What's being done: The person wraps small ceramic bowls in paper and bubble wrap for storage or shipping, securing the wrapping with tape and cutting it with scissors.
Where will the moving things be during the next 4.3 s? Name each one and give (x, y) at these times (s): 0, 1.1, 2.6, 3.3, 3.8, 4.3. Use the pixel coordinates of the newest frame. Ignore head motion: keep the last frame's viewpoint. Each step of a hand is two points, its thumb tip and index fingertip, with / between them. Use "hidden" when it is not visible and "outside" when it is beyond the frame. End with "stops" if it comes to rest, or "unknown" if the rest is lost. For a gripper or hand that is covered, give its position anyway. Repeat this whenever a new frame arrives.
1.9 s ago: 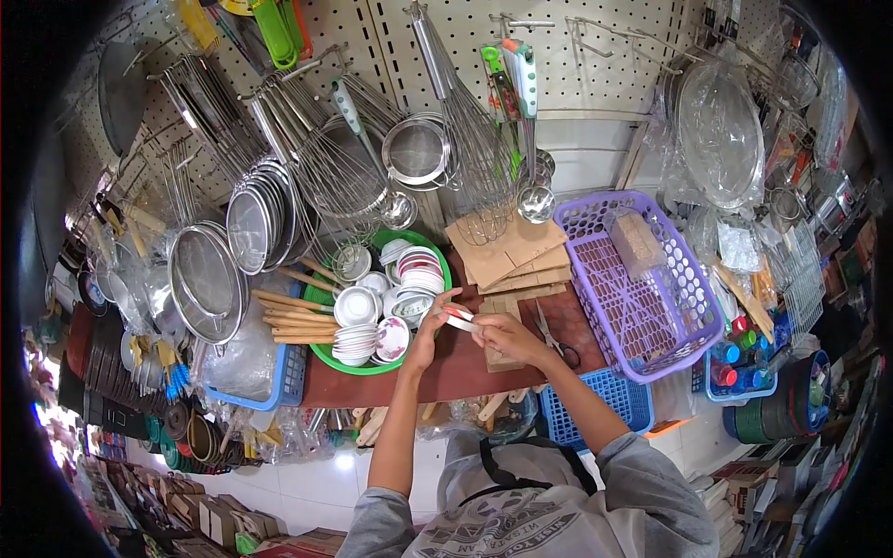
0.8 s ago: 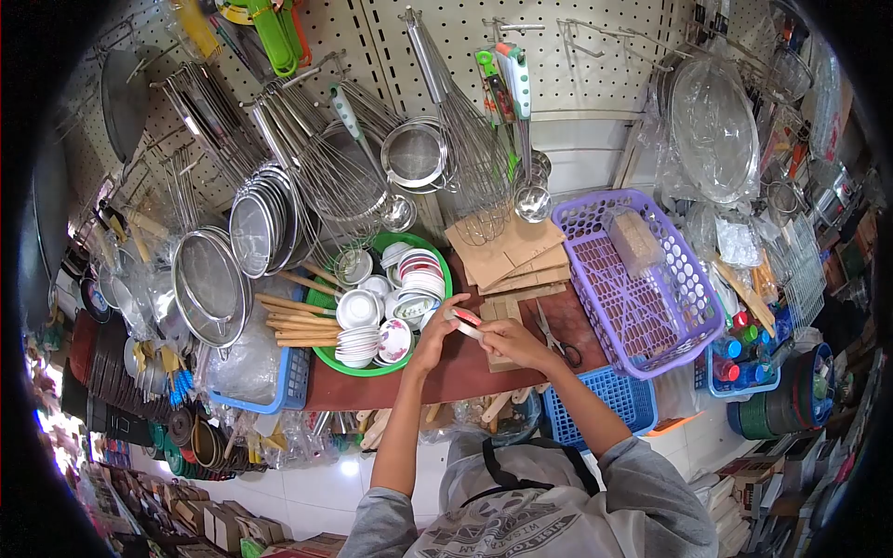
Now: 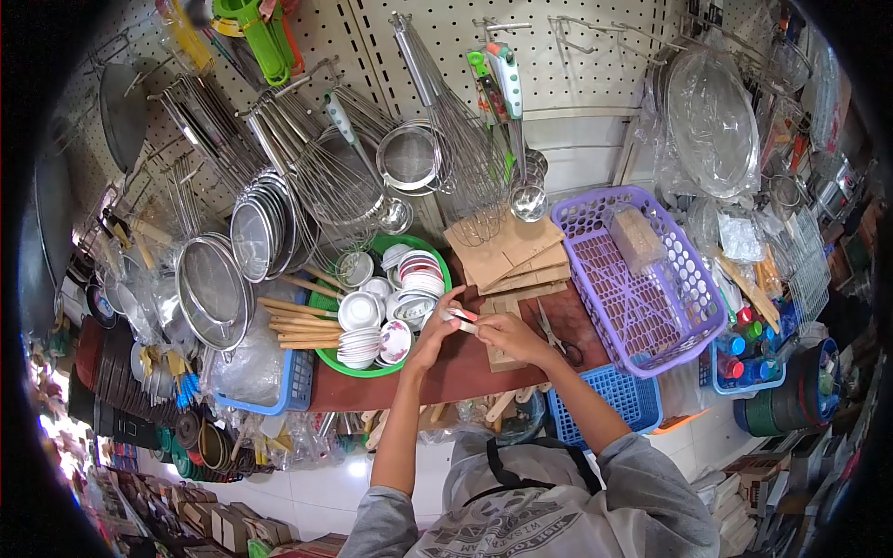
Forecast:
left hand: (457, 317)/(461, 289) (450, 316)/(461, 293) (463, 322)/(467, 303) (475, 326)/(469, 302) (455, 323)/(460, 305) (454, 319)/(456, 305)

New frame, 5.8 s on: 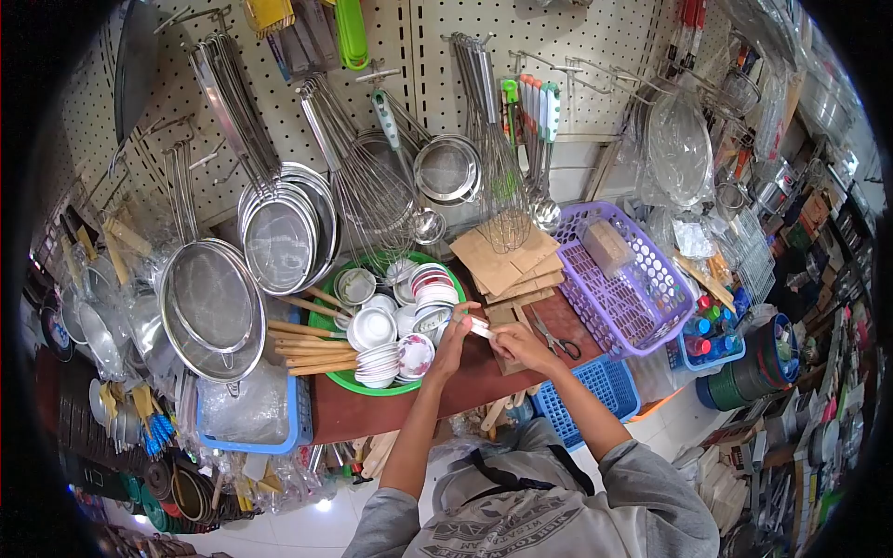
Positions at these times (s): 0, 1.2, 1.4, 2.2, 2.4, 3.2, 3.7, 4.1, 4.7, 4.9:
left hand: (471, 319)/(477, 303) (459, 313)/(478, 312) (461, 314)/(477, 313) (467, 317)/(479, 330) (467, 316)/(483, 334) (487, 325)/(491, 306) (478, 323)/(481, 314) stops
right hand: (492, 338)/(499, 353) (490, 343)/(491, 356) (490, 343)/(493, 354) (495, 345)/(495, 328) (499, 347)/(502, 318) (500, 346)/(493, 347) (494, 341)/(487, 350) stops

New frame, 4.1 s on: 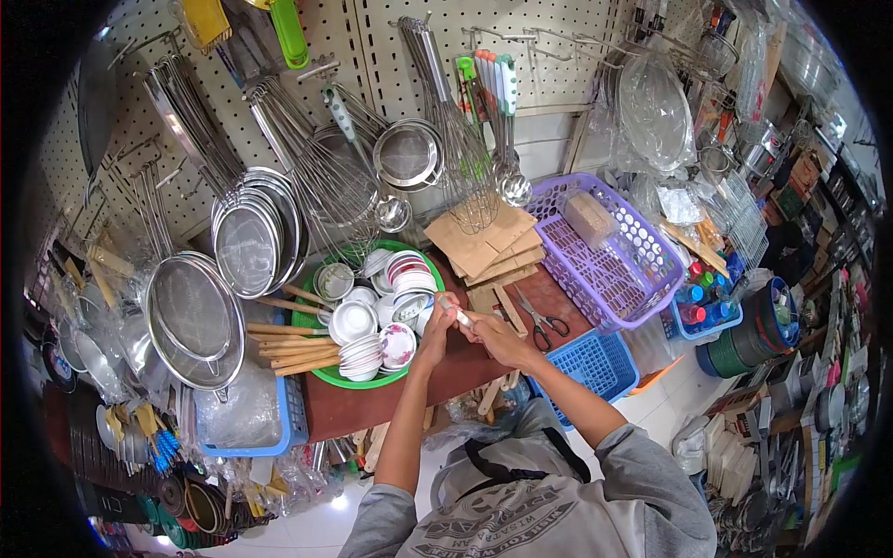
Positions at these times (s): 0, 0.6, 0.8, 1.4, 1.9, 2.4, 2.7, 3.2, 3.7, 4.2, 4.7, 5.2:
roll of clear tape: (460, 317) (463, 317) (463, 318) (466, 320) (467, 320) (469, 322) (467, 319) (477, 321) (478, 320) (491, 312) (492, 323) (493, 325)
left hand: (452, 308)/(456, 302) (455, 308)/(459, 302) (455, 308)/(459, 303) (457, 310)/(460, 307) (456, 308)/(461, 308) (457, 310)/(462, 309) (452, 303)/(467, 313) (468, 307)/(469, 304) (469, 307)/(473, 308) (497, 327)/(481, 304) (504, 349)/(490, 331) (495, 348)/(486, 339)
right hand: (472, 325)/(465, 335) (472, 325)/(471, 336) (471, 327)/(469, 339) (474, 329)/(477, 341) (476, 328)/(476, 342) (476, 329)/(478, 343) (481, 335)/(473, 319) (500, 329)/(500, 323) (501, 322)/(505, 314) (521, 314)/(524, 302) (517, 316)/(517, 311) (516, 322)/(516, 319)

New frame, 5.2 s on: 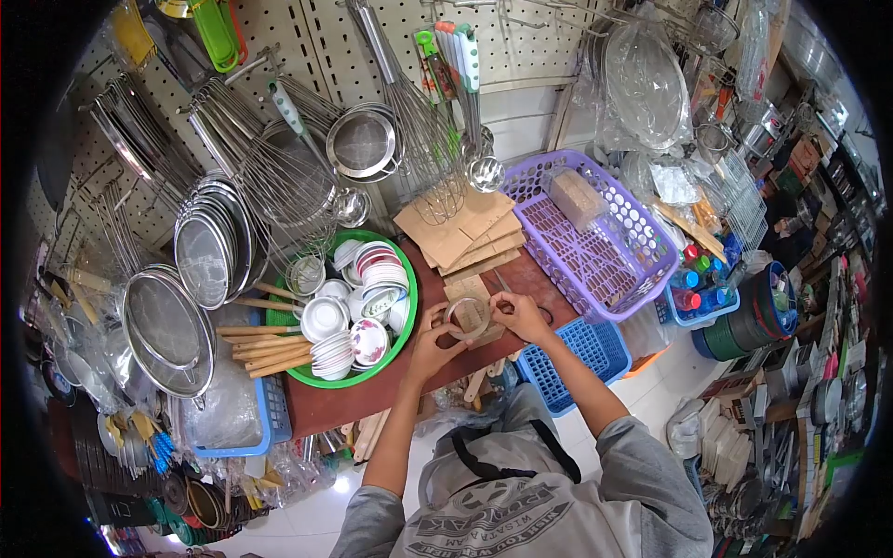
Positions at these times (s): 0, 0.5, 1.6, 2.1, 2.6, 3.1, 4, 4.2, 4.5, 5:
left hand: (469, 343)/(460, 333) (463, 333)/(452, 328) (464, 341)/(454, 311) (466, 340)/(460, 308) (465, 338)/(460, 306) (465, 337)/(463, 305) (466, 338)/(467, 308) (467, 338)/(463, 306) (469, 338)/(462, 309) (480, 333)/(476, 301)

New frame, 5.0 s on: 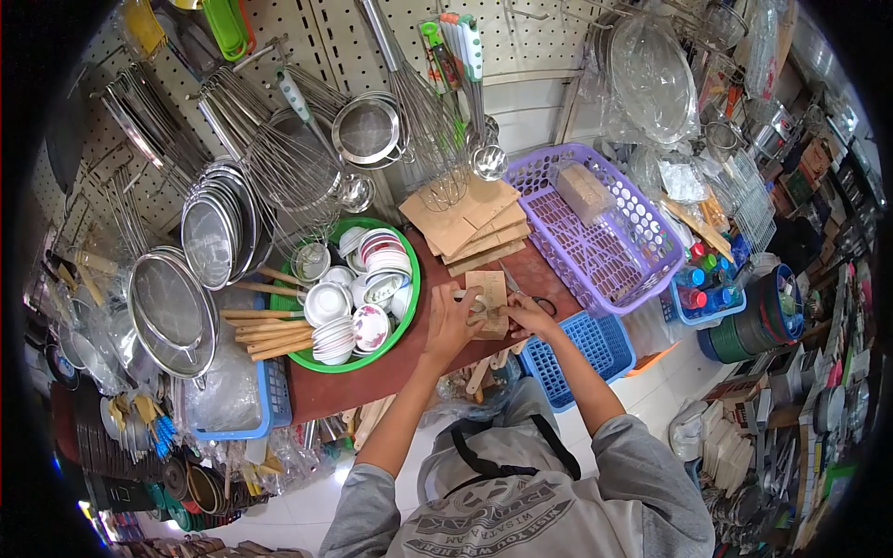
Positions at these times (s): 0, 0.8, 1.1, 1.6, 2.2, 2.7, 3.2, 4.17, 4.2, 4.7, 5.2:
black-handled scissors: (522, 293) (522, 293) (522, 293) (522, 302) (510, 300) (502, 301) (504, 298) (507, 343) (507, 344) (490, 358) (478, 349)
left hand: (481, 322)/(478, 289) (477, 325)/(473, 294) (476, 324)/(472, 292) (477, 322)/(470, 289) (476, 322)/(472, 293) (467, 320)/(469, 290) (468, 320)/(469, 291) (468, 321)/(458, 294) stops
right hand: (496, 309)/(506, 309) (495, 310)/(507, 313) (503, 308)/(512, 309) (525, 320)/(533, 297) (495, 307)/(515, 299) (486, 308)/(508, 302) (488, 309)/(510, 301) (507, 340)/(504, 356) (508, 342)/(503, 360) (491, 359)/(490, 377) (473, 343)/(472, 361)

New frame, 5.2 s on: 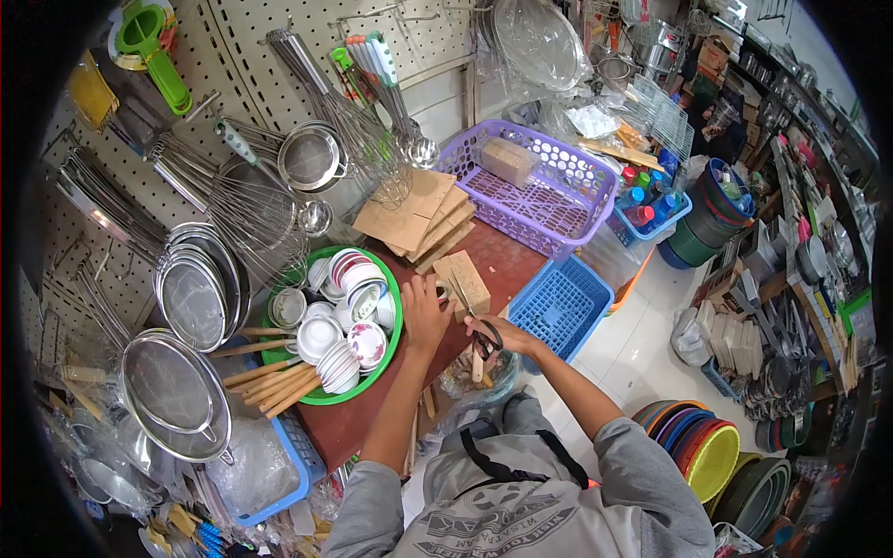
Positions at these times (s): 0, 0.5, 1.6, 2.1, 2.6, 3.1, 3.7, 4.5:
roll of clear tape: (437, 293) (437, 293) (434, 305) (430, 300) (412, 292) stops
black-handled scissors: (473, 318) (469, 316) (470, 313) (497, 266) (489, 262) (488, 258) (489, 245) (489, 245)
left hand: (453, 302)/(436, 280) (453, 302)/(437, 281) (455, 306)/(435, 293) (454, 301)/(432, 287) (453, 304)/(439, 275) (468, 300)/(456, 276) (479, 284)/(467, 280) (470, 289)/(468, 278)
right hand: (467, 315)/(471, 337) (463, 316)/(467, 335) (471, 306)/(471, 334) (488, 271)/(496, 286) (491, 288)/(503, 270) (495, 282)/(504, 269) (487, 276)/(487, 269) (487, 286)/(476, 276)

